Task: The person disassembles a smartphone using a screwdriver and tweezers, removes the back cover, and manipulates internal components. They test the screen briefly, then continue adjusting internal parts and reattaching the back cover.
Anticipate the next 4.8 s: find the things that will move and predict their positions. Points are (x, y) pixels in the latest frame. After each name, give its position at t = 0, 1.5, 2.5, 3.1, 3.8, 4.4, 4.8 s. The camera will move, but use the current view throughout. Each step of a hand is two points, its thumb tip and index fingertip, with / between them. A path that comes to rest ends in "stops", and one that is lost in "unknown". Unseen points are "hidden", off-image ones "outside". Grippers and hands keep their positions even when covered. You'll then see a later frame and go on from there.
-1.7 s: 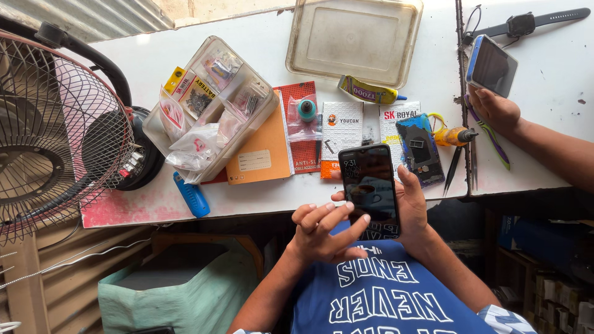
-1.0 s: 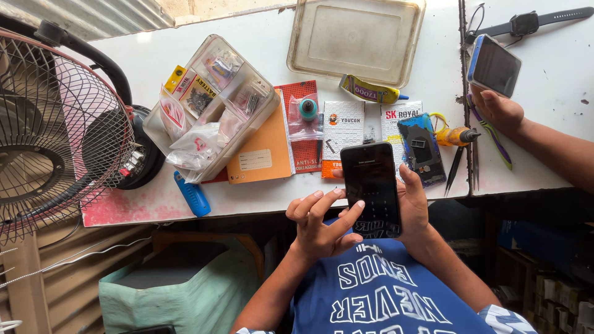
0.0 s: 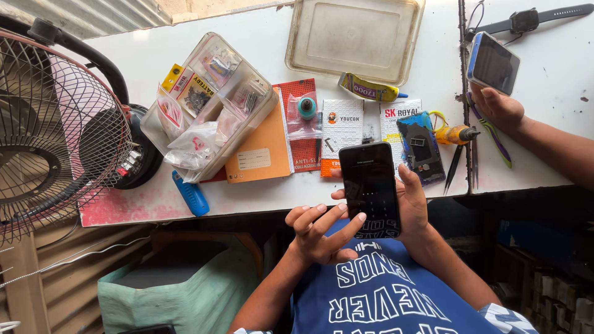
black smartphone with open back: (369, 190) (329, 164) (351, 145) (356, 149) (353, 152) (355, 150) (345, 156)
small black plastic cover strip: hidden (336, 198) (354, 178) (359, 181) (358, 183) (360, 181) (348, 186)
left hand: (357, 256)/(360, 217) (312, 141)/(327, 135) (339, 144)/(331, 129) (336, 149)/(332, 133) (321, 151)/(328, 138) (332, 153)/(334, 141) (333, 167)/(327, 151)
right hand: (405, 164)/(348, 165) (352, 182)/(349, 164) (429, 171)/(431, 159) (414, 163)/(421, 163) (383, 176)/(386, 174) (377, 181)/(378, 168) (368, 186)/(373, 187)

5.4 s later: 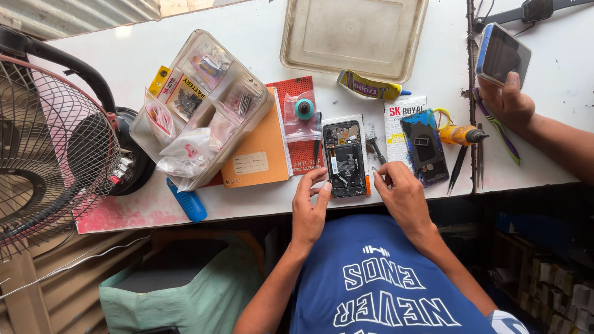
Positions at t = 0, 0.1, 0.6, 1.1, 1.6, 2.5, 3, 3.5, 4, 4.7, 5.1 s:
small black plastic cover strip: (349, 191) (349, 191) hidden hidden hidden (346, 200) (349, 207) (380, 211) (350, 215) (320, 204) (318, 204)
left hand: (328, 184)/(326, 169) (326, 186)/(325, 175) (347, 206)/(352, 176) (345, 199)/(352, 175) (344, 201)/(349, 176) (338, 199)/(352, 172) (339, 206)/(354, 172) (338, 207)/(345, 177) (342, 222)/(342, 215) (301, 210)/(312, 207) (299, 209)/(311, 207)
right hand: (375, 176)/(382, 175) (375, 174)/(380, 170) (363, 200)/(364, 185) (362, 198)/(360, 185) (359, 198)/(361, 186) (349, 216)/(346, 201) (357, 224)/(361, 213) (390, 224)/(394, 210) (374, 210)/(372, 196) (360, 189)/(360, 184) (362, 187)/(362, 182)

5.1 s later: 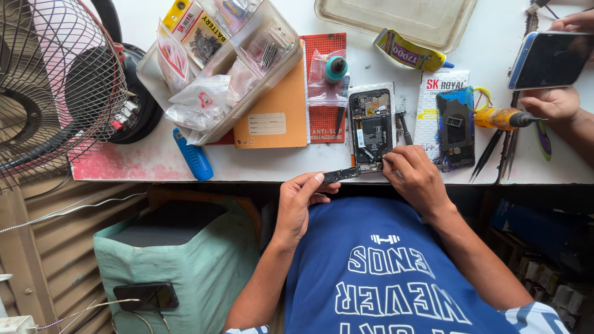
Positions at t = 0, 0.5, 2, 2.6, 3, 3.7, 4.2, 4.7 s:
black tweezers: (486, 155) (486, 155) (486, 155) (486, 155) (486, 155) (478, 190) (406, 185) (403, 191)
left hand: (319, 177)/(331, 177) (316, 173)/(327, 175) (330, 170)/(331, 166) (356, 178)/(342, 169) (374, 194)/(367, 191) (383, 163)/(385, 142) stops
right hand: (387, 162)/(389, 156) (388, 164)/(392, 155) (425, 171)/(426, 164) (409, 185)/(406, 175) (488, 172)/(498, 162) (455, 180)/(471, 173) (399, 163)/(402, 156) (396, 168)/(398, 162)

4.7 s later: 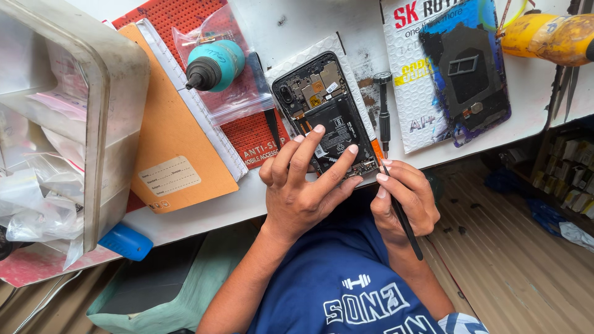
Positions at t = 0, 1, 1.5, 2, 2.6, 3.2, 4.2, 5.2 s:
black tweezers: (401, 212) (414, 207) (411, 204) (402, 196) (393, 175) (389, 165) (386, 157) (389, 155)
right hand: (381, 181)/(382, 173) (389, 175)/(390, 171) (386, 173)/(389, 165) (374, 167)/(380, 156) (363, 141)/(367, 128) (358, 132)/(361, 119) (355, 124)/(357, 111) (351, 124)/(357, 106)

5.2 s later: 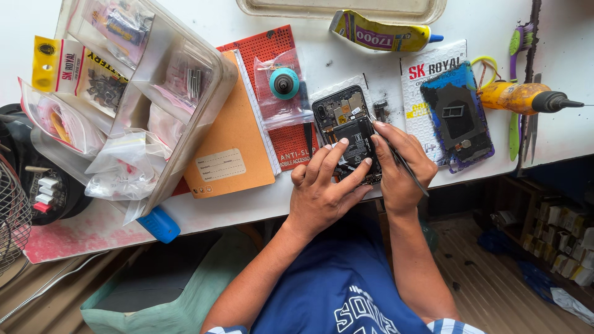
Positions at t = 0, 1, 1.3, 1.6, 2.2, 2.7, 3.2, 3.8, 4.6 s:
black tweezers: (400, 160) (403, 155) (420, 154) (439, 193) (416, 331) (417, 313) (405, 313) (449, 232) (427, 217)
right hand: (374, 135)/(380, 121) (380, 136)/(384, 121) (396, 137)/(399, 125) (418, 182)/(416, 169) (396, 319)/(395, 312) (388, 314)/(385, 294) (382, 312)/(379, 301) (418, 200)/(427, 195) (416, 208)/(428, 202)

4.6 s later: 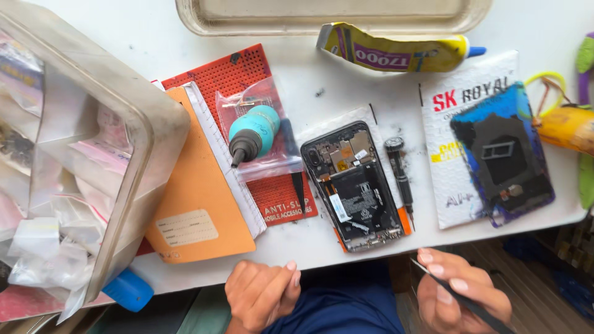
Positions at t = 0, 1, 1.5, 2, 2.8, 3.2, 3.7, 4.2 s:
black tweezers: (464, 301) (421, 285) (419, 318) outside outside outside (461, 328) (455, 291)
left hand: (294, 265)/(291, 263) (296, 258)/(291, 252) (327, 290)/(314, 271) (293, 293)/(287, 297) (380, 268)/(369, 233) stops
right hand: (447, 285)/(464, 278) (384, 265)/(398, 253) (375, 303)/(391, 285) outside/(454, 326) (420, 278)/(440, 275) (414, 276)/(435, 276) (419, 274)/(436, 264) (411, 254)/(422, 244)

